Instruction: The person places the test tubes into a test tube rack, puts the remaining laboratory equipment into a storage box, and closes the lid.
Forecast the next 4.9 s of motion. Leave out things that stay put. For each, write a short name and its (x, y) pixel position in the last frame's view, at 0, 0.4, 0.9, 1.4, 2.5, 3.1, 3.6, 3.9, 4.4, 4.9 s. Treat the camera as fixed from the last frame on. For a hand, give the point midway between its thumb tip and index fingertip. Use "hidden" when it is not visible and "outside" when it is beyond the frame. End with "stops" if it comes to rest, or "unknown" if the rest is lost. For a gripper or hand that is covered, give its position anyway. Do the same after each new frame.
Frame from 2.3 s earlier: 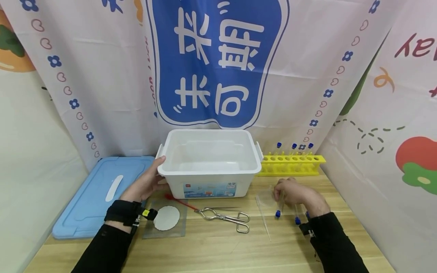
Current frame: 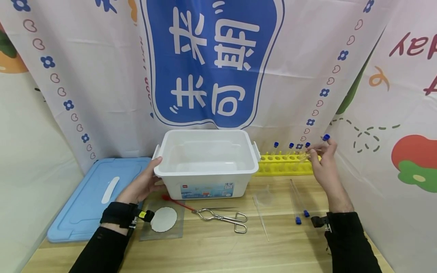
clear test tube with blue cap: (313, 149) (322, 149) (328, 152) (328, 154) (316, 155) stops
right hand: (312, 142) (321, 142) (321, 148) (321, 151) (310, 148) (309, 151) (309, 152) (313, 150) (309, 157) (294, 171)

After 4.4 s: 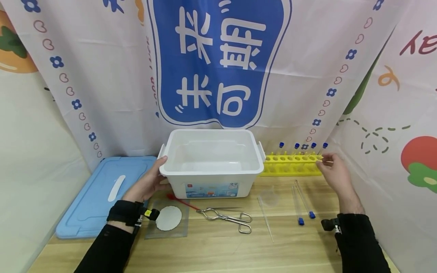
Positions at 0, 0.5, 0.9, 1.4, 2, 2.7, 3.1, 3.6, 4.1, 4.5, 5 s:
clear test tube with blue cap: (297, 205) (297, 205) (297, 205) (297, 205) (296, 204) (293, 202) (287, 200) (279, 196) (279, 196) (281, 192) (284, 175)
right hand: (315, 158) (299, 172) (295, 187) (290, 194) (287, 197) (284, 196) (283, 197) (275, 196) (269, 201) (270, 195) (273, 177)

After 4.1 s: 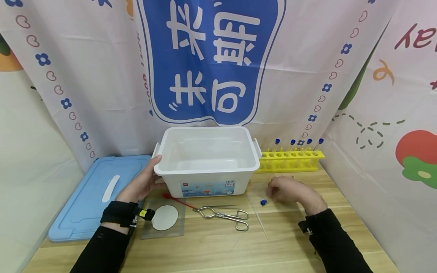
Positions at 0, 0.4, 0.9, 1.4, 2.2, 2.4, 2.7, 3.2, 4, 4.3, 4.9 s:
clear test tube with blue cap: (275, 193) (277, 189) (281, 172) (284, 163) (293, 149) (291, 147) (289, 147) (287, 146) (281, 154) stops
right hand: (266, 198) (266, 192) (269, 175) (278, 158) (288, 142) (285, 140) (284, 139) (282, 136) (275, 142) (276, 143) (282, 141)

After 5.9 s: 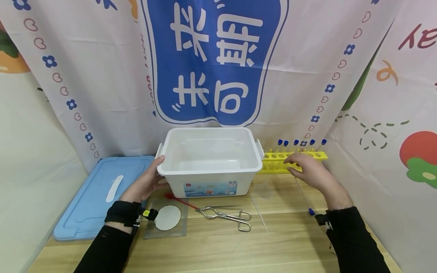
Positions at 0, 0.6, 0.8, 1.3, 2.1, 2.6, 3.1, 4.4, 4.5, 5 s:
clear test tube with blue cap: (303, 195) (303, 195) (303, 195) (303, 196) (290, 193) (286, 192) (285, 186) (275, 160) (274, 157) (273, 148)
right hand: (280, 167) (285, 183) (287, 187) (290, 191) (281, 202) (277, 205) (271, 193) (277, 146) (276, 144) (273, 140)

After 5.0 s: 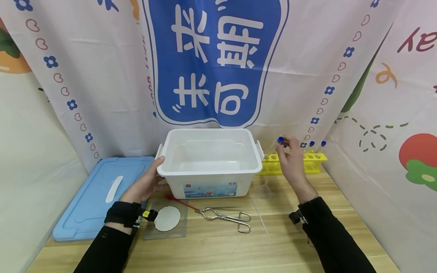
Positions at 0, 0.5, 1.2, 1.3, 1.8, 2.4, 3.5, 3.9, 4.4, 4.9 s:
clear test tube with blue cap: (273, 149) (271, 152) (267, 158) (267, 158) (267, 158) (264, 152) stops
small clear funnel: (262, 192) (262, 192) (262, 192) (262, 192) (262, 192) (262, 192) (262, 192) (263, 190) (266, 183) (271, 176)
right hand: (273, 141) (267, 142) (261, 146) (261, 146) (262, 145) (266, 149) (257, 182) (257, 186) (260, 177) (265, 170)

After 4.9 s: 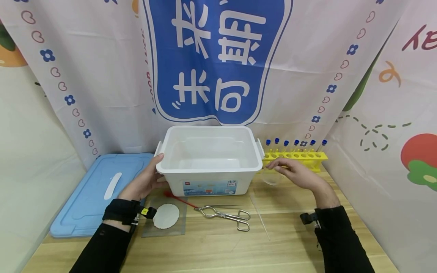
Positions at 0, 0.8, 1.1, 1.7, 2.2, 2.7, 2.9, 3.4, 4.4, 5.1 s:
small clear funnel: (271, 175) (274, 159) (266, 155) (250, 155) (242, 156) (232, 163) (230, 164) hidden hidden hidden
right hand: (265, 168) (273, 156) (269, 154) (251, 159) (241, 157) (226, 160) (223, 161) (219, 163) unknown

